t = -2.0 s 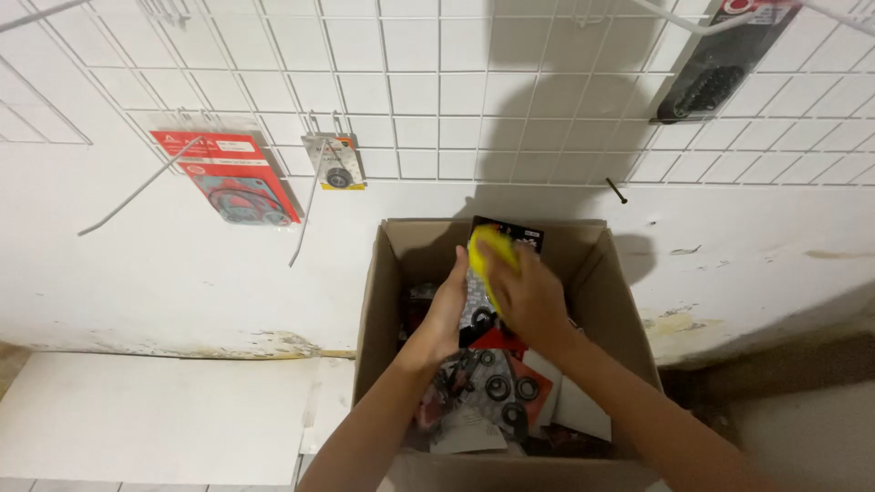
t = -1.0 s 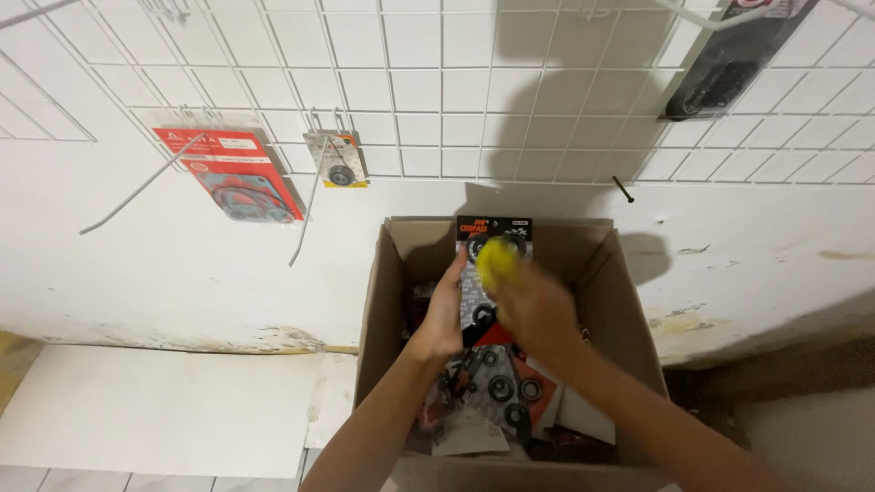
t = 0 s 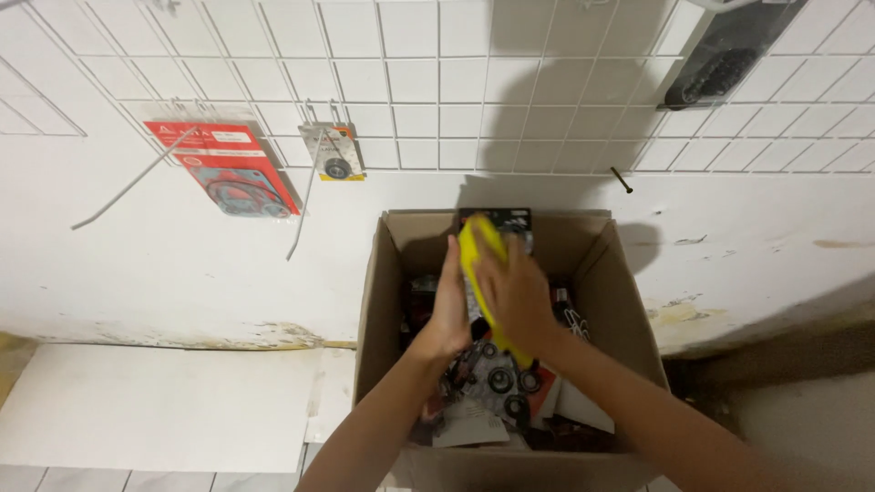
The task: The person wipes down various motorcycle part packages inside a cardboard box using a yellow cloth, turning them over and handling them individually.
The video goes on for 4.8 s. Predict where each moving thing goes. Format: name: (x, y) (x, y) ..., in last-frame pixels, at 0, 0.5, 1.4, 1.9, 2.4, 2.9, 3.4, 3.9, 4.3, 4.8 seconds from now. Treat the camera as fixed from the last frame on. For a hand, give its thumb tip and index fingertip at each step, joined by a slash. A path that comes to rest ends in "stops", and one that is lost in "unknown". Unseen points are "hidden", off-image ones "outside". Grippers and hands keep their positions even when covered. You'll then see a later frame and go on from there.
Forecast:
yellow and grey cloth: (481, 260) (479, 245) (530, 279) (528, 265) (509, 294) (516, 286) (504, 255) (538, 240) (538, 241) (517, 247)
black and orange oil seal package: (494, 271) (492, 270) (469, 247) (494, 264) (492, 260) (498, 264) (499, 273) (510, 277) (508, 275) (502, 277)
left hand: (454, 217)/(470, 234) (452, 210)/(460, 229) (449, 240)/(472, 239) (469, 251)/(492, 253) (468, 241)/(491, 252) (467, 245)/(487, 255) (457, 230)/(499, 238) (475, 233)/(473, 266) (472, 236)/(474, 257) (482, 233)/(481, 254)
right hand: (477, 264)/(474, 230) (478, 236)/(478, 201) (537, 296)/(538, 292) (532, 277)/(529, 261) (508, 307)/(498, 303) (524, 293)/(515, 275) (504, 259)/(502, 248) (537, 227)/(540, 203) (539, 228)/(542, 213) (508, 244)/(516, 225)

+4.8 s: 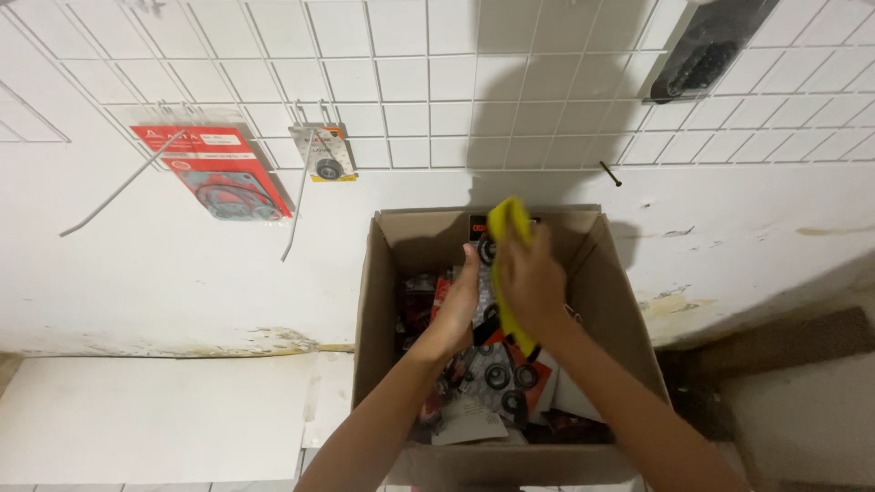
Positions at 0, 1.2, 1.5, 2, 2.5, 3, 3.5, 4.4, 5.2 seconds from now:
yellow and grey cloth: (506, 246) (506, 243) (467, 268) (472, 260) (473, 247) (509, 279) (471, 323) (493, 298) (516, 286)
black and orange oil seal package: (492, 276) (485, 268) (482, 249) (479, 267) (481, 269) (474, 257) (467, 247) (462, 244) (481, 257)
left hand: (471, 233)/(471, 254) (455, 225)/(458, 248) (432, 231)/(475, 259) (448, 213)/(457, 233) (454, 229)/(464, 240) (471, 256)/(463, 238) (445, 242)/(466, 244) (434, 241)/(458, 236) (457, 248)/(450, 253)
right hand: (498, 244)/(505, 224) (506, 235)/(511, 212) (465, 278)/(461, 248) (473, 255)/(470, 221) (472, 241)/(474, 203) (507, 276)/(510, 262) (472, 346)/(463, 315) (496, 321)/(499, 319) (517, 308)/(506, 280)

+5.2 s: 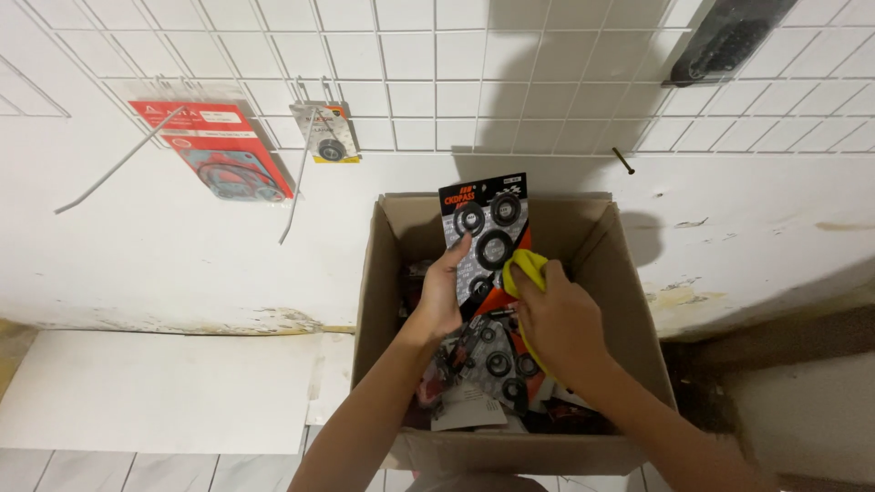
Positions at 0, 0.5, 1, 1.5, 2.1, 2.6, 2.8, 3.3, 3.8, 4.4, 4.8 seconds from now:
yellow and grey cloth: (524, 276) (546, 276) (529, 283) (501, 215) (562, 236) (533, 250) (552, 264) (516, 283) (528, 269) (535, 267) (519, 273)
black and orange oil seal package: (488, 245) (483, 242) (486, 240) (492, 253) (500, 253) (475, 255) (469, 257) (466, 267) (462, 239) (455, 240) (478, 236)
left hand: (464, 235)/(456, 240) (471, 230)/(482, 227) (492, 262)/(478, 236) (503, 278)/(492, 234) (500, 275)/(481, 223) (468, 244)/(450, 225) (457, 239)/(442, 230) (488, 248)/(481, 248) (473, 255)/(453, 215) (463, 238)/(444, 213) (488, 208)/(469, 217)
right hand: (523, 298)/(513, 270) (538, 265)/(546, 242) (530, 284)/(526, 270) (514, 236)/(499, 228) (555, 213)/(578, 180) (555, 227)/(540, 216) (573, 239)/(570, 221) (540, 244)/(529, 229) (551, 274)/(560, 262) (590, 241)/(559, 221) (510, 263)/(512, 225)

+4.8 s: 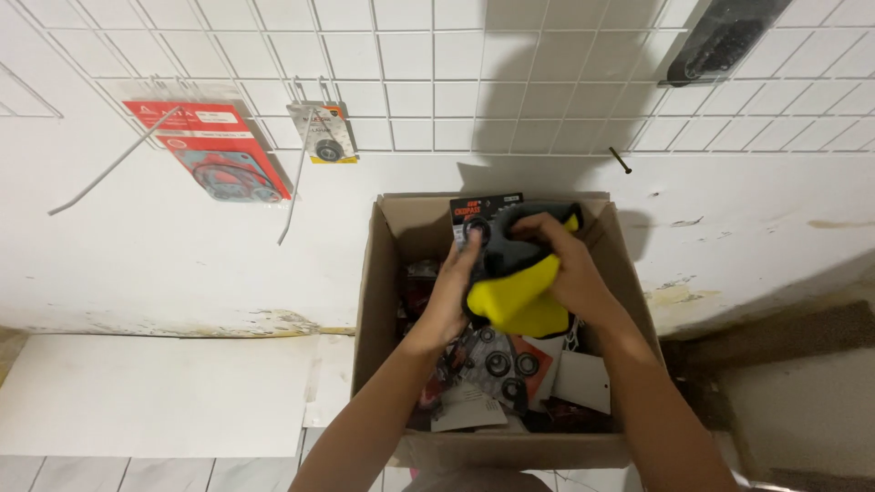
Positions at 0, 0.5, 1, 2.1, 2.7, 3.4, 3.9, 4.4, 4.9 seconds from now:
yellow and grey cloth: (520, 276) (475, 262) (526, 273) (496, 259) (510, 232) (512, 221) (469, 242) (472, 288) (497, 268)
black and orange oil seal package: (479, 239) (444, 235) (491, 263) (481, 260) (492, 265) (490, 270) (483, 266) (481, 250) (482, 250)
left hand: (490, 212)/(469, 220) (479, 247)/(449, 226) (505, 279)/(494, 245) (445, 234)/(473, 238) (482, 267)/(484, 227) (461, 214)/(471, 231) (433, 225)/(482, 232) (452, 232)/(480, 243) (457, 217)/(480, 219)
right hand: (510, 267)/(512, 229) (460, 332)/(469, 270) (544, 233)/(510, 225) (471, 289)/(507, 236) (517, 253)/(527, 217) (509, 238)/(518, 204) (482, 269)/(469, 228) (474, 314)/(477, 283) (505, 290)/(503, 255)

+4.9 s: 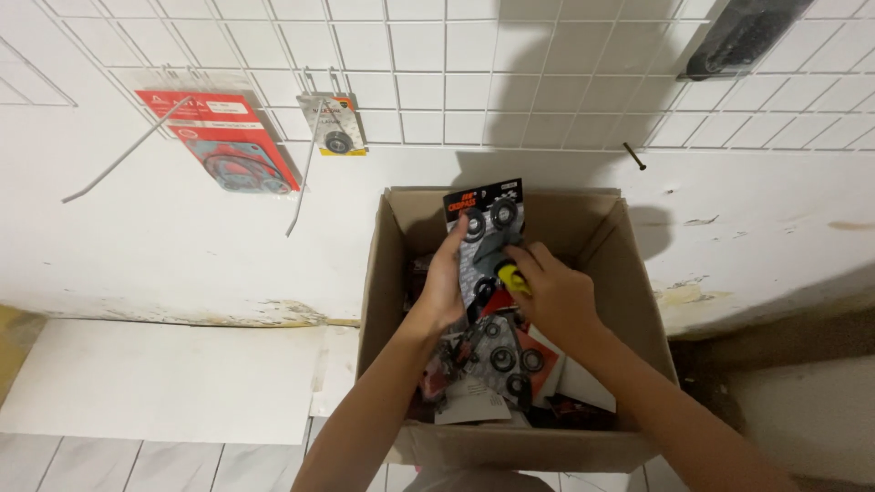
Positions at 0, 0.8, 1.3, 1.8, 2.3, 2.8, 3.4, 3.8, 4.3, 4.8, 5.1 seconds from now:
yellow and grey cloth: (503, 264) (484, 269) (528, 234) (531, 259) (502, 287) (514, 282) (511, 286) (513, 273) (514, 240) (498, 225) (503, 285)
black and orange oil seal package: (488, 246) (477, 236) (481, 226) (502, 225) (502, 222) (504, 226) (508, 225) (508, 225) (521, 231) (522, 233) (499, 226)
left hand: (464, 212)/(487, 213) (438, 192)/(465, 207) (490, 241)/(493, 232) (486, 238)/(491, 226) (471, 232)/(496, 236) (481, 227)/(480, 231) (468, 240)/(490, 225) (473, 218)/(467, 224) (487, 230)/(484, 227) (468, 228)/(515, 236) (478, 225)/(471, 220)
right hand: (512, 287)/(510, 251) (490, 296)/(493, 259) (526, 253)/(541, 219) (527, 275)/(550, 245) (503, 318)/(520, 281) (524, 309)/(533, 243) (527, 330)/(523, 276) (528, 307)/(526, 265) (531, 269)/(526, 226) (513, 257)/(507, 211) (522, 316)/(515, 273)

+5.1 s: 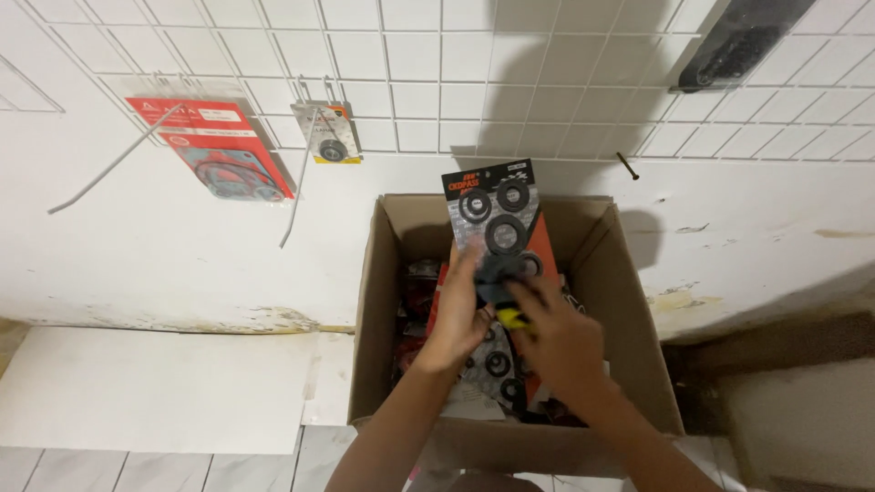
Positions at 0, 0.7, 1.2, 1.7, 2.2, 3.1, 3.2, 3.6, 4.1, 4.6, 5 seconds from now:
yellow and grey cloth: (503, 291) (508, 302) (548, 273) (583, 215) (566, 215) (516, 212) (520, 211) (550, 212) (537, 244) (524, 257) (537, 259)
black and orange oil seal package: (499, 232) (503, 243) (518, 251) (536, 261) (538, 265) (533, 270) (532, 269) (533, 260) (530, 257) (529, 249) (523, 247)
left hand: (479, 232)/(471, 226) (490, 253)/(467, 231) (511, 263)/(485, 227) (526, 278)/(507, 232) (532, 280)/(514, 236) (532, 280)/(514, 238) (525, 280)/(511, 236) (523, 275)/(507, 229) (515, 274)/(503, 229) (511, 279)/(502, 228) (506, 271)/(493, 223)
right hand: (521, 323)/(515, 280) (520, 351)/(516, 309) (563, 307)/(567, 272) (589, 248)/(597, 210) (581, 247)/(573, 207) (546, 235)/(526, 201) (542, 240)/(529, 202) (570, 241)/(560, 204) (566, 269)/(543, 241) (556, 286)/(540, 255) (572, 289)/(549, 252)

